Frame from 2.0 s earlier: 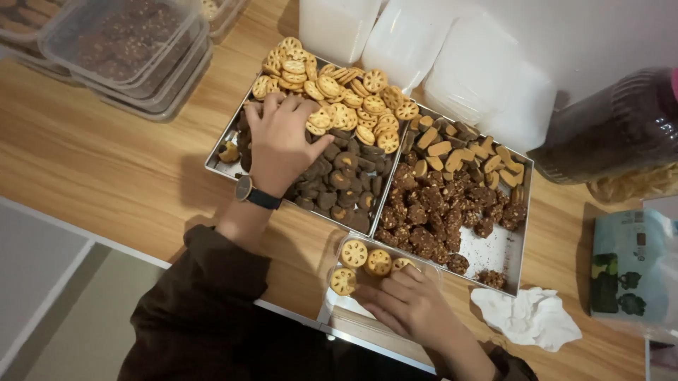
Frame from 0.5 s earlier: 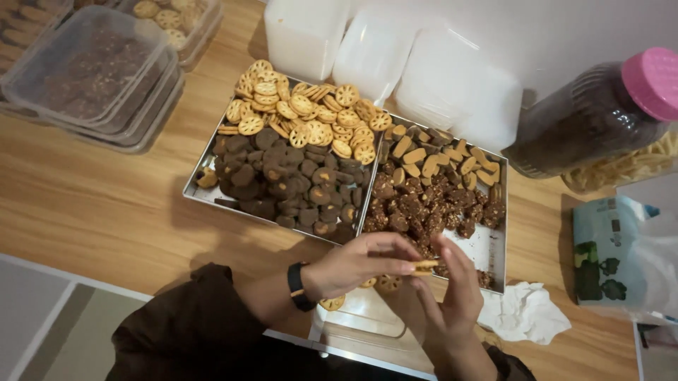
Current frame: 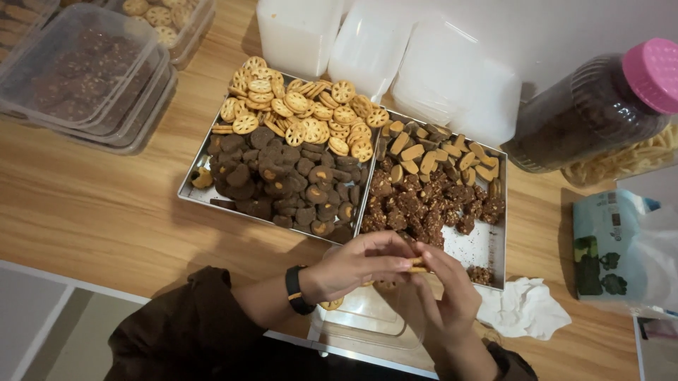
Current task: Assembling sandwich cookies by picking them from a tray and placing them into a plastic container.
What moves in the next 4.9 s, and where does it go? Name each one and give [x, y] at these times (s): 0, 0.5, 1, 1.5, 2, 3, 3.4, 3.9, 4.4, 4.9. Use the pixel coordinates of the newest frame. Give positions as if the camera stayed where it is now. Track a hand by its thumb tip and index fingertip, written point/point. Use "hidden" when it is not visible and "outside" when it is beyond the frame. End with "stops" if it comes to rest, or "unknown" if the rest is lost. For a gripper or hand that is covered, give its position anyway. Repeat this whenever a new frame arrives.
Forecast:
clear plastic container: [367, 310] [367, 310] [367, 310] [367, 310] [367, 310] [349, 310] [345, 309] [346, 310] [348, 308] [349, 303]
round golden sandwich cookie: [417, 265] [416, 264] [416, 261] [412, 262] [410, 264] [345, 283] [312, 286] [307, 287] [309, 284] [321, 294]
left hand: [405, 267]/[412, 259] [409, 275]/[410, 262] [411, 272]/[415, 255] [411, 272]/[411, 260] [410, 275]/[411, 263] [382, 224]/[382, 216] [368, 199]/[369, 197] [365, 198]/[365, 195] [364, 197]/[365, 195] [362, 196]/[359, 197]
right hand: [415, 274]/[427, 255] [423, 277]/[424, 260] [420, 274]/[423, 254] [416, 275]/[419, 257] [416, 277]/[418, 258] [354, 305]/[356, 291] [325, 304]/[320, 297] [324, 306]/[317, 301] [326, 306]/[322, 301] [335, 345]/[324, 326]

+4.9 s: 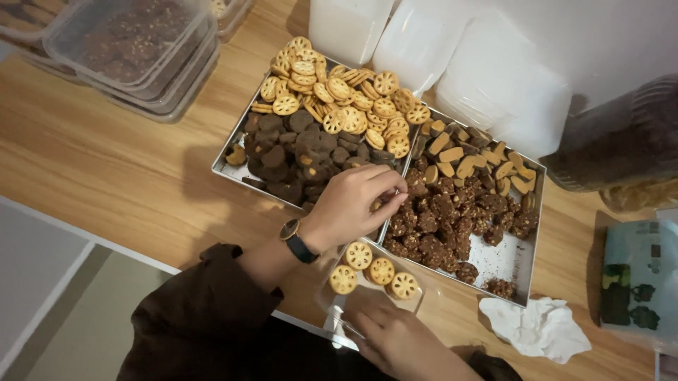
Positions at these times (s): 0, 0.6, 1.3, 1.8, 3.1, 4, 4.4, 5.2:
clear plastic container: [371, 300] [388, 303] stops
round golden sandwich cookie: [285, 105] [285, 105] [285, 105] [285, 105] hidden [291, 99] [404, 184] [453, 248]
left hand: [404, 194]/[400, 195] [406, 193]/[403, 193] [404, 198]/[401, 198] [348, 132]/[355, 131] [242, 84]/[261, 86] [288, 98]/[286, 96] [387, 183]/[398, 196] [423, 243]/[437, 237]
right hand: [353, 340]/[344, 319] [373, 362]/[371, 317] [365, 356]/[364, 305] [391, 319]/[390, 294] [401, 286]/[400, 277] [394, 287]/[392, 277] [421, 279]/[426, 263] [469, 267]/[478, 258]

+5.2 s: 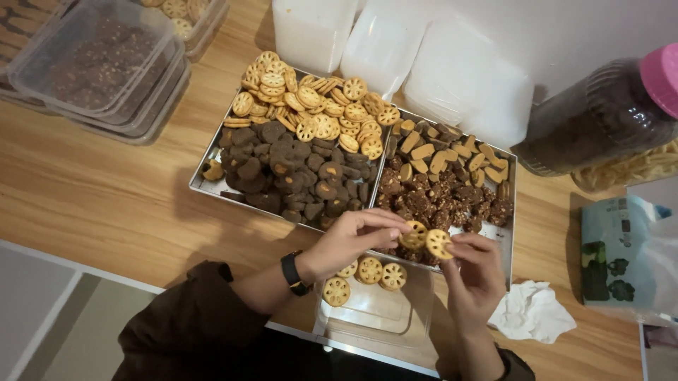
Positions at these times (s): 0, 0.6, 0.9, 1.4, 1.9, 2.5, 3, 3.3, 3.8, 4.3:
round golden sandwich cookie: [426, 239] [412, 242] [410, 242] [411, 245] [403, 250] [400, 253] [403, 262] [382, 287] [362, 302] [365, 300]
left hand: [396, 237]/[410, 230] [397, 245]/[401, 230] [400, 247]/[403, 227] [400, 254]/[407, 230] [403, 251]/[408, 236] [398, 250]/[404, 237] [397, 248]/[401, 233] [394, 231]/[393, 213] stops
right hand: [444, 256]/[451, 246] [415, 262]/[422, 246] [415, 259]/[419, 243] [422, 259]/[427, 240] [413, 264]/[417, 247] [404, 275]/[412, 263] [409, 280]/[413, 275] [390, 304]/[391, 295] [371, 318]/[364, 309] [370, 319]/[358, 283]

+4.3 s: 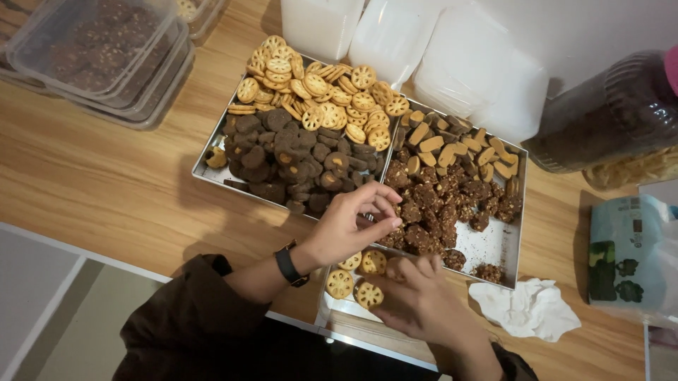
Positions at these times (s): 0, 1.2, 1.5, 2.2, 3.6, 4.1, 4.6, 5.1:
round golden sandwich cookie: hidden hidden hidden hidden hidden [393, 268] [371, 294] [364, 290]
left hand: [399, 224]/[401, 203] [399, 222]/[401, 204] [399, 222]/[401, 203] [398, 221]/[399, 204] [347, 123]/[354, 95] [387, 280]/[417, 252] [384, 200]/[399, 171] [380, 191]/[393, 171]
right hand: [373, 312]/[362, 276] [371, 310]/[359, 281] [365, 316]/[357, 279] [368, 309]/[360, 286] [379, 298]/[380, 276] [407, 284]/[408, 275] [380, 310]/[376, 303] [372, 307]/[370, 299]

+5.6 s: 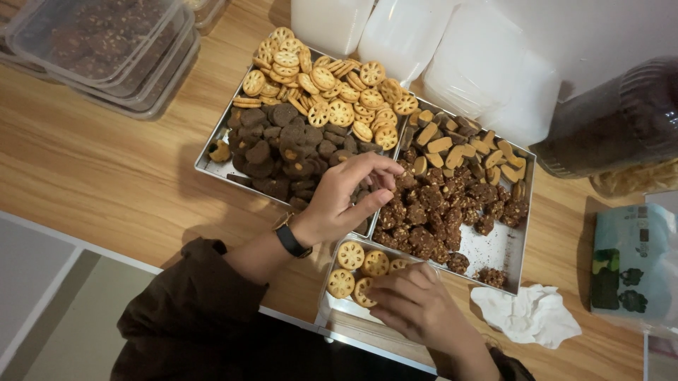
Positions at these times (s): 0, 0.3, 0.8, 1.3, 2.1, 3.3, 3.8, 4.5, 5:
round golden sandwich cookie: hidden hidden hidden hidden hidden [422, 212] [404, 272] [409, 288] [424, 263]
left hand: [389, 192]/[402, 174] [379, 169]/[384, 161] [363, 160]/[372, 146] [362, 154]/[366, 132] [384, 143]/[389, 119] [426, 206]/[430, 194] [410, 264]/[412, 255] [409, 283]/[425, 257] [418, 273]/[423, 263]
right hand: [369, 315]/[366, 295] [366, 309]/[363, 296] [366, 304]/[362, 295] [365, 305]/[363, 294] [386, 299]/[387, 289] [431, 267]/[441, 255] [413, 288]/[417, 280] [414, 298]/[420, 284] [430, 275]/[437, 258]

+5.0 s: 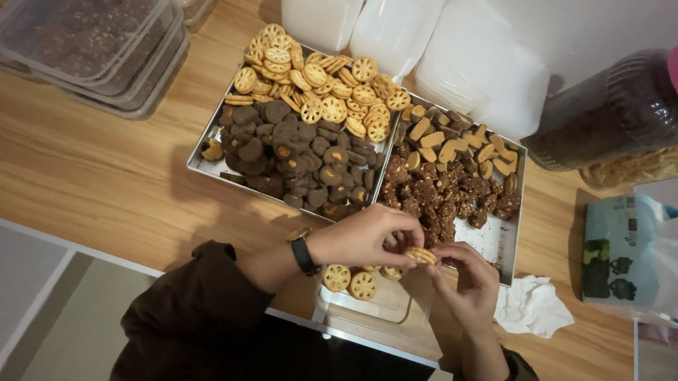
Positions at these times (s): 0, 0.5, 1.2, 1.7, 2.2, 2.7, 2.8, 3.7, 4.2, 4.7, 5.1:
round golden sandwich cookie: [421, 256] [419, 254] [420, 255] [419, 255] [394, 303] [391, 304] [390, 302] [390, 294] stops
left hand: [414, 266]/[419, 257] [416, 264]/[415, 253] [420, 264]/[420, 256] [421, 263]/[416, 258] [421, 236]/[422, 212] [414, 216]/[418, 205] stops
right hand: [426, 269]/[433, 251] [422, 269]/[432, 249] [425, 270]/[432, 251] [424, 269]/[429, 251] [398, 308]/[391, 297] [391, 305]/[380, 296] [391, 302]/[384, 293] [388, 308]/[385, 296] [389, 306]/[389, 294] [386, 306]/[386, 296] [385, 306]/[383, 292]

